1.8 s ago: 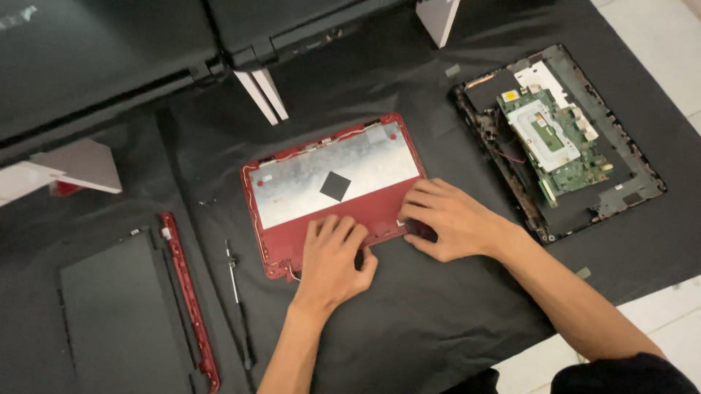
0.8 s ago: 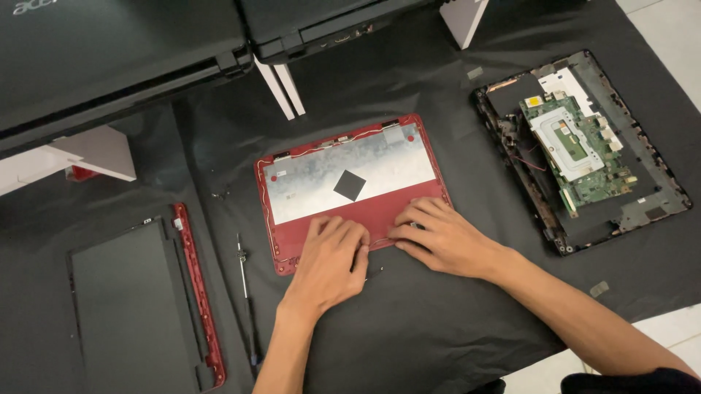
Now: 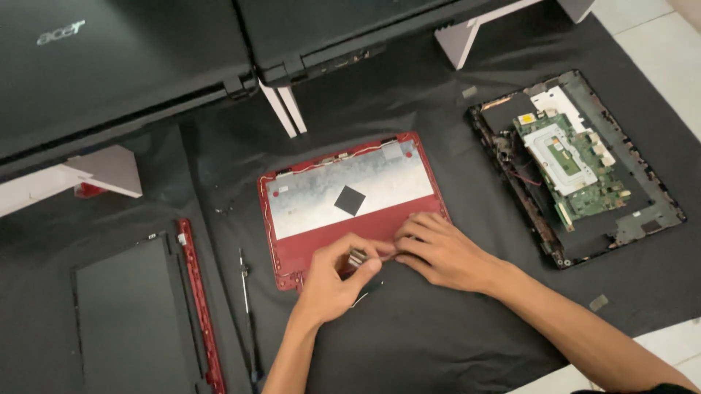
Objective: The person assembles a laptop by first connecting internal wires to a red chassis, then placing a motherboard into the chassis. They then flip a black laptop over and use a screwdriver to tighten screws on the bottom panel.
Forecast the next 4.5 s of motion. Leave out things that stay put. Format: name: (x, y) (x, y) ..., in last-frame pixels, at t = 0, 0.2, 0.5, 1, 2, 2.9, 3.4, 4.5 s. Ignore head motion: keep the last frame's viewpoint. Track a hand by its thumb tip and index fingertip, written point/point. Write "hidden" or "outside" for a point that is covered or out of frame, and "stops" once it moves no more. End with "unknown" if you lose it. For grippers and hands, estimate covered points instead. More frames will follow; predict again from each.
black display cable with connectors: (386, 256) (389, 260) (399, 248) (410, 259) (417, 218) (439, 220) (435, 218) (383, 180)
left hand: (378, 261)/(375, 259) (381, 265)/(379, 263) (368, 252)/(370, 251) (401, 266)/(391, 256) (425, 239)/(416, 226) (441, 230)/(435, 225) (445, 223)/(442, 221) (393, 192)/(384, 186)
right hand: (403, 262)/(399, 249) (407, 265)/(398, 248) (416, 270)/(414, 246) (441, 263)/(444, 248) (437, 228)/(442, 216) (461, 221)/(445, 201) (463, 221)/(443, 197) (443, 217)/(435, 194)

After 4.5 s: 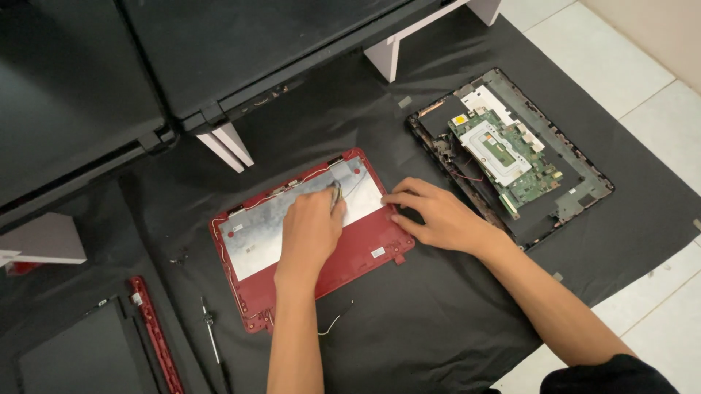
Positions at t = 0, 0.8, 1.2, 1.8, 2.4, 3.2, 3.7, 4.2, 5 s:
red laptop lid with foil lining: (312, 239) (313, 235) (315, 234) (314, 237) (314, 244) (314, 251) (314, 255) (301, 254) (294, 259)
black display cable with connectors: (336, 193) (309, 175) (322, 189) (306, 201) (247, 163) (281, 261) (213, 299) stops
white antenna wire: (232, 283) (232, 283) (232, 283) (232, 283) (232, 283) (232, 283) (232, 283) (232, 283) (219, 331)
left hand: (344, 205)/(335, 200) (322, 179)/(316, 181) (336, 206)/(331, 208) (308, 214)/(303, 217) (275, 173)/(285, 183) (310, 290)/(325, 223) (224, 258)/(248, 233) (197, 239)/(206, 223) (163, 268)/(147, 247)
right hand: (395, 221)/(384, 201) (395, 219)/(384, 201) (395, 219)/(384, 201) (394, 218)/(384, 202) (394, 218)/(384, 201) (353, 207)/(335, 177) (347, 173)/(327, 170) (280, 271)/(276, 261) (268, 332)/(278, 320)

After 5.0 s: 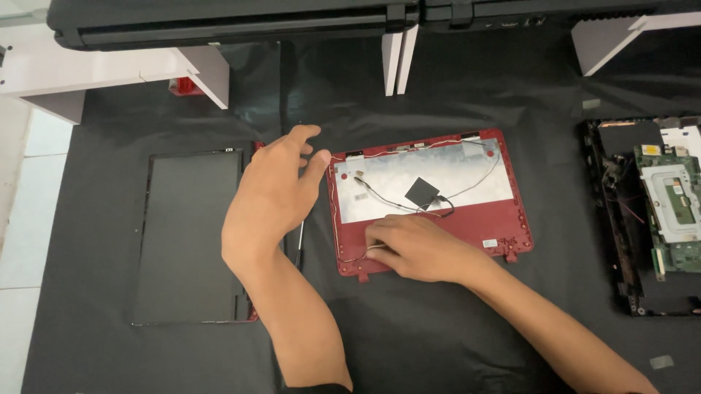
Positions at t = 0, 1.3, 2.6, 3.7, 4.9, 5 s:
white antenna wire: (340, 235) (338, 234) (349, 234) (370, 195) (352, 238) (351, 237)
left hand: (322, 155)/(312, 129) (324, 155)/(312, 130) (316, 163)/(317, 142) (346, 188)/(332, 183) (350, 165)/(354, 157) (347, 165)/(352, 158)
right hand: (370, 259)/(380, 253) (354, 250)/(366, 245) (378, 209)/(375, 227) (412, 181)/(409, 200) (380, 210)/(374, 224) (375, 215)/(370, 228)

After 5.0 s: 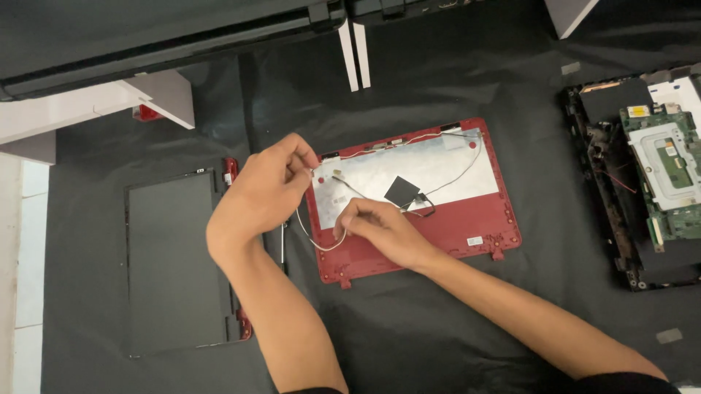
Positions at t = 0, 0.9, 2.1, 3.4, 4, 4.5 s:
white antenna wire: (320, 247) (333, 264) (367, 286) (369, 286) (367, 285) (328, 251)
left hand: (307, 174)/(311, 167) (331, 210)/(331, 199) (343, 165)/(347, 162) (343, 164)/(348, 160) (342, 167)/(344, 164) (315, 173)/(325, 164)
right hand: (346, 219)/(344, 233) (424, 154)/(418, 132) (435, 142)/(432, 134) stops

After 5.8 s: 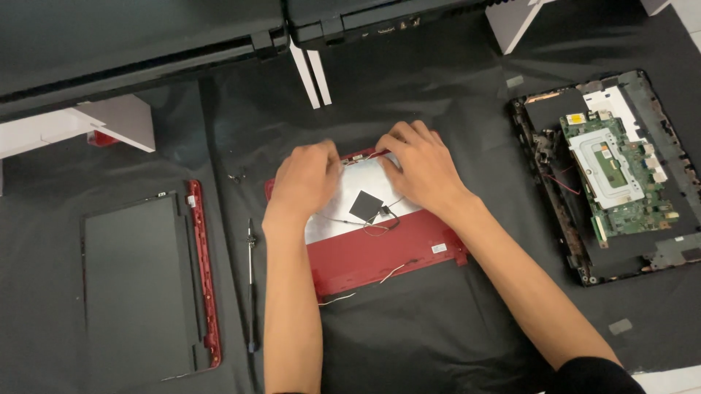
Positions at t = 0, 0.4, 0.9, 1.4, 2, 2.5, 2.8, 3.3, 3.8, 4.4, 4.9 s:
white antenna wire: (333, 299) (333, 300) (334, 301) (320, 254) (316, 248) (313, 249) (312, 250) (312, 249) (310, 249) (305, 252) (292, 265)
left hand: (337, 166)/(334, 164) (345, 156)/(343, 155) (372, 157)/(369, 155) (373, 139)/(373, 137) (365, 138)/(359, 140) (363, 138)/(356, 139) (363, 137)/(356, 138) (361, 137)/(354, 137) (355, 138)/(349, 138) (348, 137)/(342, 137) (318, 169)/(304, 173)
right hand: (383, 162)/(382, 151) (384, 160)/(382, 151) (403, 156)/(391, 145) (429, 144)/(413, 131) (416, 160)/(417, 154) (412, 156)/(414, 153) (408, 164)/(409, 159) (406, 147)/(410, 145) (396, 159)/(400, 155) (387, 186)/(384, 189) (404, 234)/(390, 224)

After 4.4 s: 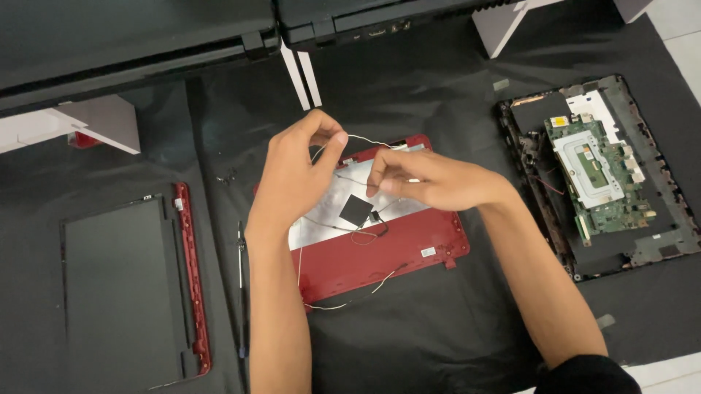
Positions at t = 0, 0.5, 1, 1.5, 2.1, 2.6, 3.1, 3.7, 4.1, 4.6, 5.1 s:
red laptop lid with foil lining: (359, 222) (359, 222) (359, 222) (359, 222) (359, 222) (359, 222) (362, 220) (360, 211) (349, 209) (289, 288) (225, 335)
black display cable with connectors: (381, 223) (386, 226) (397, 214) (398, 218) (413, 204) stops
white antenna wire: (301, 250) (288, 262) (327, 130) (338, 90) (290, 124) (322, 251) (316, 250) stops
left hand: (343, 137)/(337, 137) (314, 169)/(299, 172) (315, 171)/(317, 158) (332, 158)/(340, 113) (278, 147)/(290, 135) (303, 186)/(293, 219) (260, 179)/(253, 189) (249, 172)/(241, 170) (227, 170)/(236, 170) (161, 306)/(167, 284) outside/(131, 382)
right hand: (381, 186)/(377, 189) (398, 233)/(385, 223) (387, 179)/(375, 166) (381, 204)/(367, 167) (409, 191)/(407, 185) (413, 208)/(399, 200) (443, 162)/(445, 158) (438, 154)/(446, 154) (436, 149)/(440, 147) (367, 185)/(356, 169) (290, 222)/(272, 202)

